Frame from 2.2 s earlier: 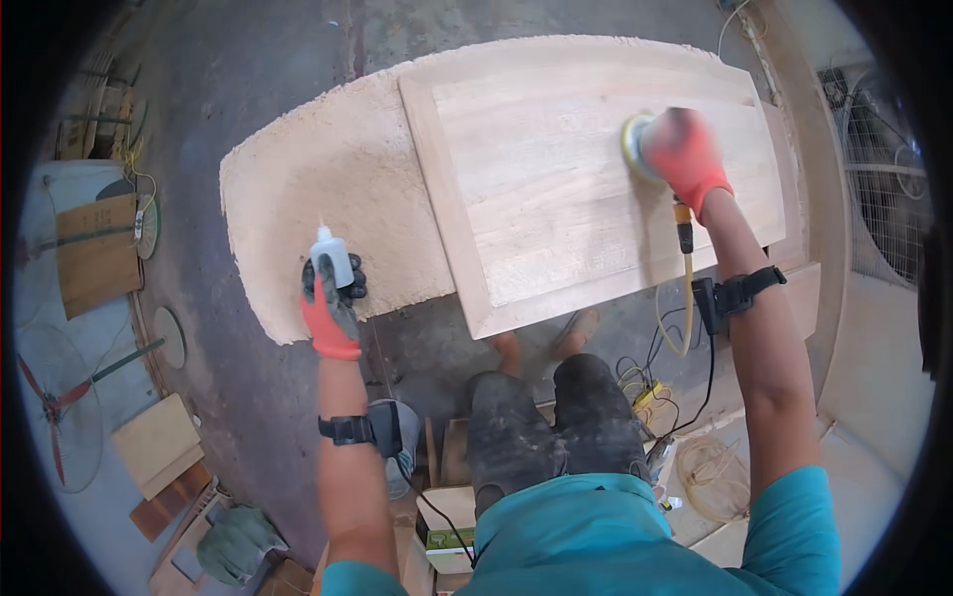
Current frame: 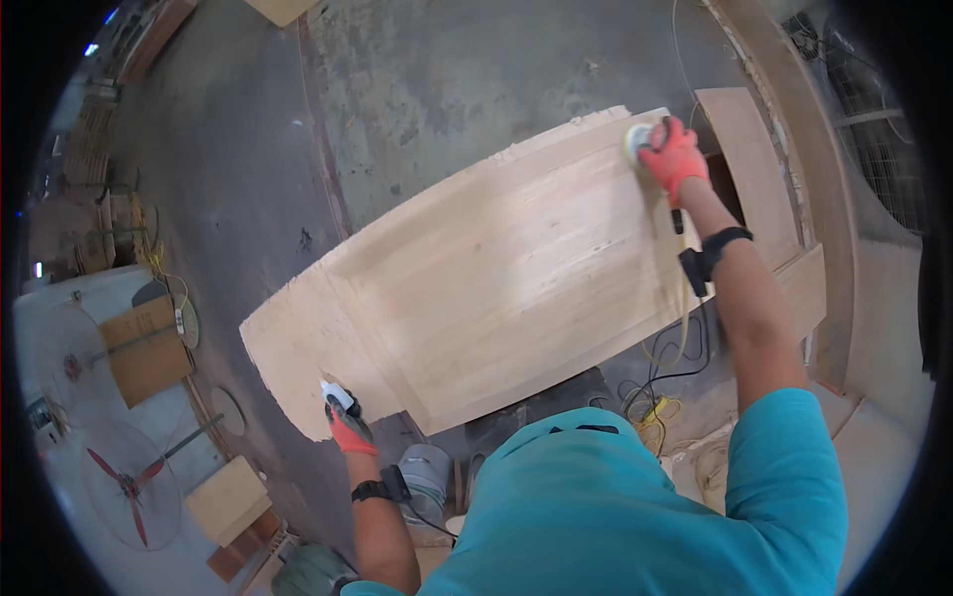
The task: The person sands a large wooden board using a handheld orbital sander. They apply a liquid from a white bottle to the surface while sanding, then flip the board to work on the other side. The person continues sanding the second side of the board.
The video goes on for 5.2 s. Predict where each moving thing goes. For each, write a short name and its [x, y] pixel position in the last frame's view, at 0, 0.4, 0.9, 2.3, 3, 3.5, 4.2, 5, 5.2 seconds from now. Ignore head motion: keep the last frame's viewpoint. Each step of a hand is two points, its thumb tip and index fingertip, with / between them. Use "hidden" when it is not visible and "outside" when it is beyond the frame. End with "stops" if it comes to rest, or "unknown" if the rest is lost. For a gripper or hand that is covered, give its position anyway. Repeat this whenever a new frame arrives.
small white squeeze bottle: [338, 395] [337, 398] [342, 398] [301, 367] [306, 384] [311, 397] stops
small pneumatic orbital sander: [645, 145] [605, 147] [393, 243] [536, 421] [573, 501] [562, 493] hidden hidden hidden
pale framed wooden panel: [514, 276] [514, 276] [514, 276] [514, 276] [514, 276] [514, 276] [524, 256] [589, 304] [614, 313]
left hand: [328, 397]/[336, 389] [330, 403]/[337, 394] [345, 403]/[351, 392] [305, 361]/[295, 345] [324, 389]/[312, 368] [355, 394]/[345, 380] [392, 375]/[410, 376] [379, 342]/[412, 320] [405, 380]/[434, 336]
right hand: [645, 147]/[669, 118] [606, 154]/[622, 115] [399, 261]/[393, 213] [532, 439]/[565, 411] [573, 495]/[576, 499] [570, 498]/[567, 496] [584, 445]/[600, 437] [581, 456]/[567, 428] [640, 454]/[618, 430]

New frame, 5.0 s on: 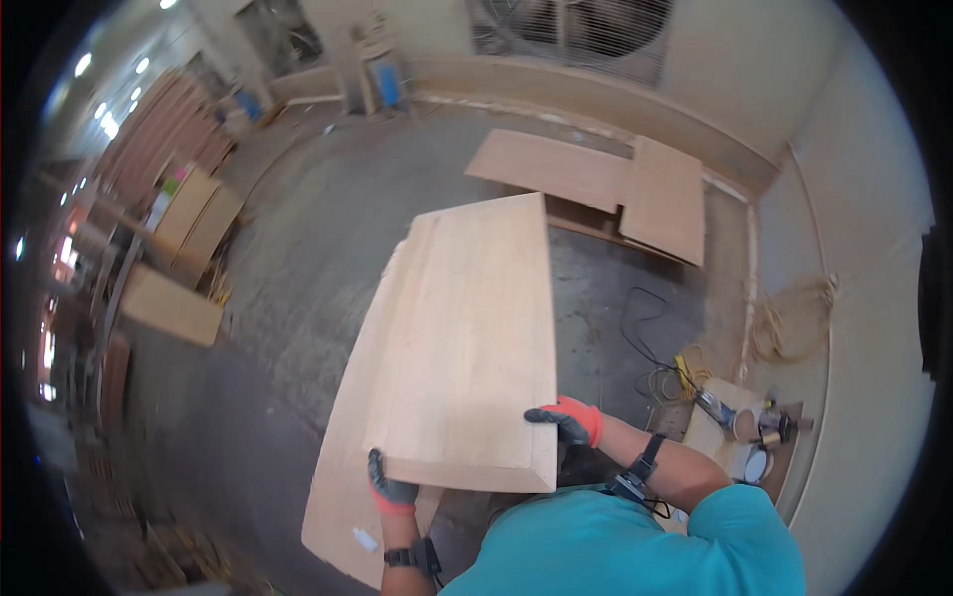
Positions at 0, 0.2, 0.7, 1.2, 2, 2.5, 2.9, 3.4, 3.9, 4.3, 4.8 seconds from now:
pale framed wooden panel: [469, 343] [472, 331] [549, 237] [750, 200] [677, 209] [673, 193] [668, 200] stops
pinkish-brown patchy wooden panel: [548, 167] [548, 167] [548, 167] [548, 167] [548, 167] [548, 167] [548, 167] [548, 167] [548, 167] [548, 168] [541, 147]
left hand: [372, 457]/[388, 436] [371, 441]/[382, 417] [602, 339]/[597, 318] [777, 296]/[778, 231] [645, 204]/[645, 211] [653, 191]/[655, 200] [634, 241]/[633, 251] [573, 218]/[572, 229] [535, 208]/[534, 223] [526, 196]/[532, 205] [537, 147]/[536, 159]
right hand: [529, 416]/[513, 413] [557, 373]/[538, 379] [631, 303]/[615, 309] [700, 265]/[682, 265] [727, 246]/[730, 255] [723, 206]/[730, 214] [713, 243]/[719, 247] [702, 274]/[704, 283] [726, 296]/[730, 306] [720, 282]/[722, 292] [711, 251]/[709, 255]

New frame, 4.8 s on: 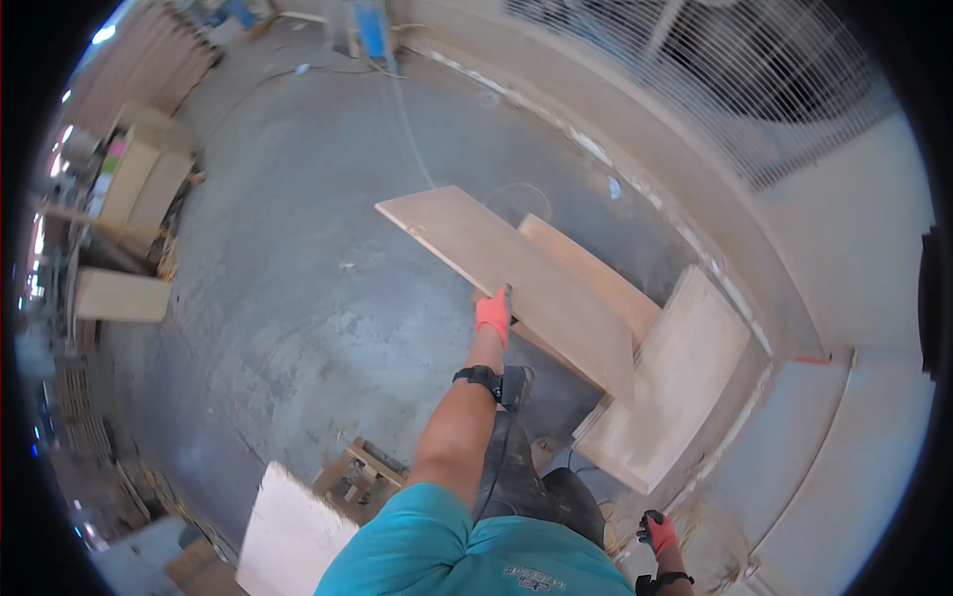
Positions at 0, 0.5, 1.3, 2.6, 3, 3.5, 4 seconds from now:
pinkish-brown patchy wooden panel: [514, 283] [340, 483] [322, 527] [296, 568] [271, 583] [302, 539] [302, 539]
left hand: [504, 286]/[500, 294] [332, 502]/[340, 487] [360, 575]/[378, 565] outside/[296, 594] [213, 578]/[206, 566] [222, 482]/[220, 471] [306, 517]/[309, 504]
right hand: [646, 518]/[644, 513] [640, 481]/[638, 479] [543, 519]/[547, 513] [537, 573]/[549, 561] [517, 575]/[528, 565] outside outside

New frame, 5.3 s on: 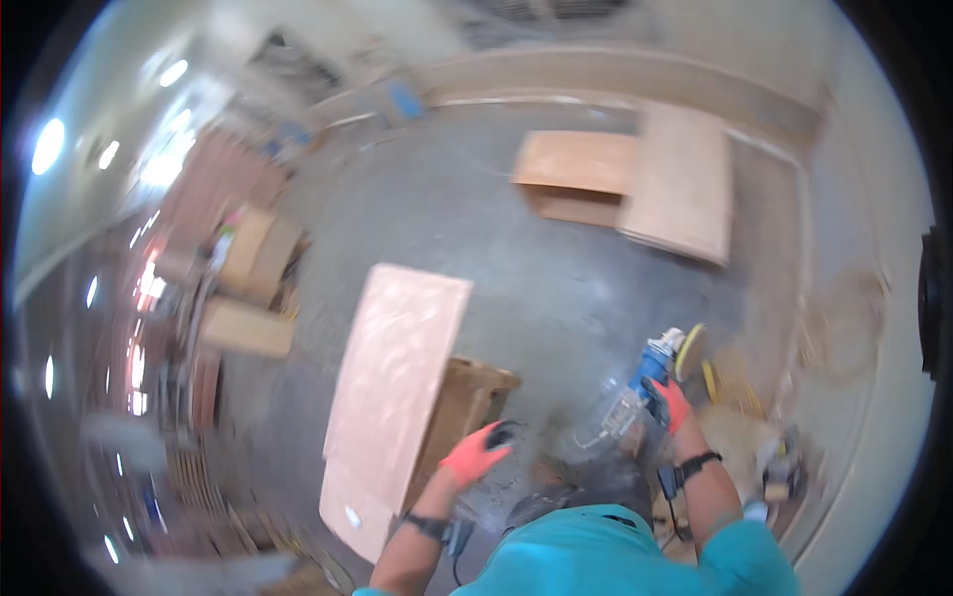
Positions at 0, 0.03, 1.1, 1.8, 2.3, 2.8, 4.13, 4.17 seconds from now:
blue electric disc sander with yellow pad: [651, 375] [643, 373] [327, 510] [369, 504] [397, 545] outside outside outside
worn dusty sanding disc: [692, 352] [688, 345] [331, 517] [452, 556] [568, 586] outside stops
left hand: [513, 450]/[508, 422] [524, 451]/[517, 418] [362, 529]/[336, 526] [456, 577]/[461, 574] outside/[568, 588] [624, 575]/[628, 564] [721, 518]/[735, 527] [721, 518]/[735, 527]
right hand: [648, 382]/[650, 370] [637, 379]/[640, 365] [348, 506]/[345, 500] [378, 489]/[383, 497] [389, 516]/[405, 518] [420, 575]/[430, 567] outside/[469, 585] outside/[469, 584]

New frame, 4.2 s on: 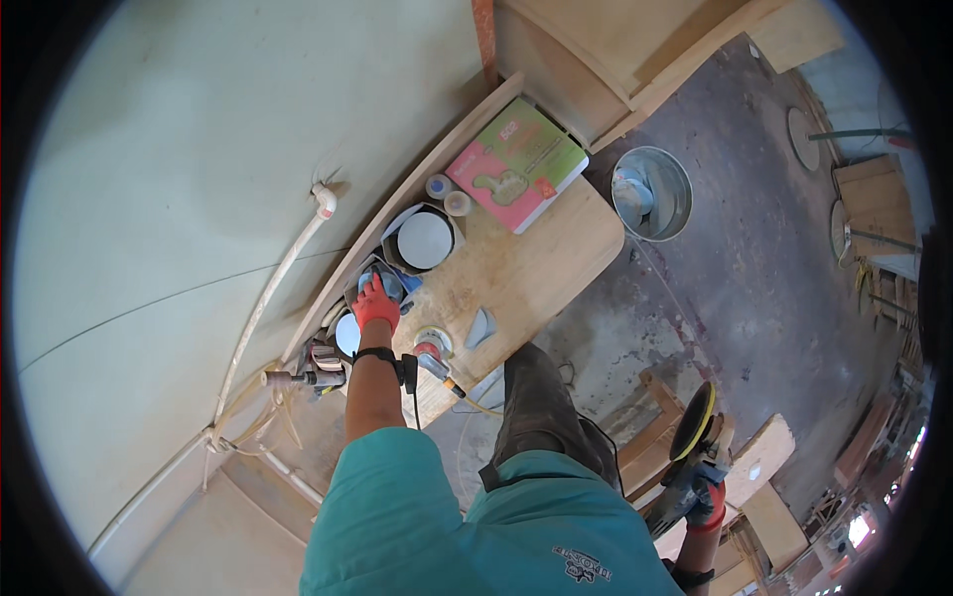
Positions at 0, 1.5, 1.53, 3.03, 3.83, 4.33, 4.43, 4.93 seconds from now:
blue electric disc sander with yellow pad: [688, 474] [677, 474] [677, 474] [664, 571] [686, 576] [700, 574] [699, 574] [686, 570]
fresh blue sanding disc: [378, 285] [378, 282] [378, 282] [680, 574] [704, 546] [756, 571] [755, 574] hidden
left hand: [391, 299]/[373, 273] [394, 299]/[373, 276] [394, 300]/[373, 277] [678, 538]/[691, 534] [698, 530]/[686, 529] [762, 555]/[739, 556] [760, 559]/[737, 560] [743, 563]/[728, 560]
right hand: [700, 484]/[691, 453] [686, 486]/[679, 455] [687, 486]/[679, 455] [664, 575]/[677, 559] [682, 579]/[691, 570] [696, 574]/[702, 575] [696, 574]/[701, 575] [688, 577]/[690, 563]

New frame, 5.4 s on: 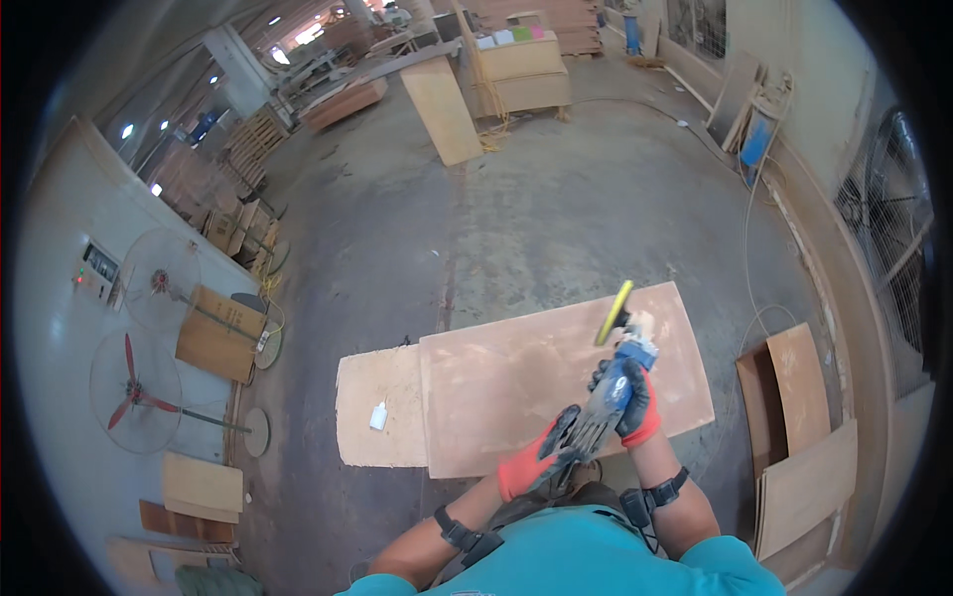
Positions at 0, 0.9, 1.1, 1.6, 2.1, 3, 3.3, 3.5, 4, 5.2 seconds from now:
blue electric disc sander with yellow pad: [621, 372] [529, 359] [501, 350] [463, 350] [470, 344] [650, 309] [691, 304] [692, 302] [608, 322] [499, 342]
left hand: [565, 446]/[566, 410] [510, 480]/[507, 455] [461, 478]/[455, 476] [471, 473]/[453, 471] [465, 481]/[449, 476] [441, 485]/[431, 472] [437, 487]/[432, 478] [434, 487]/[430, 479] [446, 489]/[437, 482] [459, 483]/[453, 478]
right hand: [629, 364]/[610, 361] [521, 356]/[530, 343] [486, 356]/[505, 332] [449, 359]/[473, 334] [462, 356]/[486, 336] [637, 315]/[663, 308] [677, 308]/[703, 303] [678, 306]/[704, 304] [593, 327]/[623, 315] [490, 353]/[515, 337]

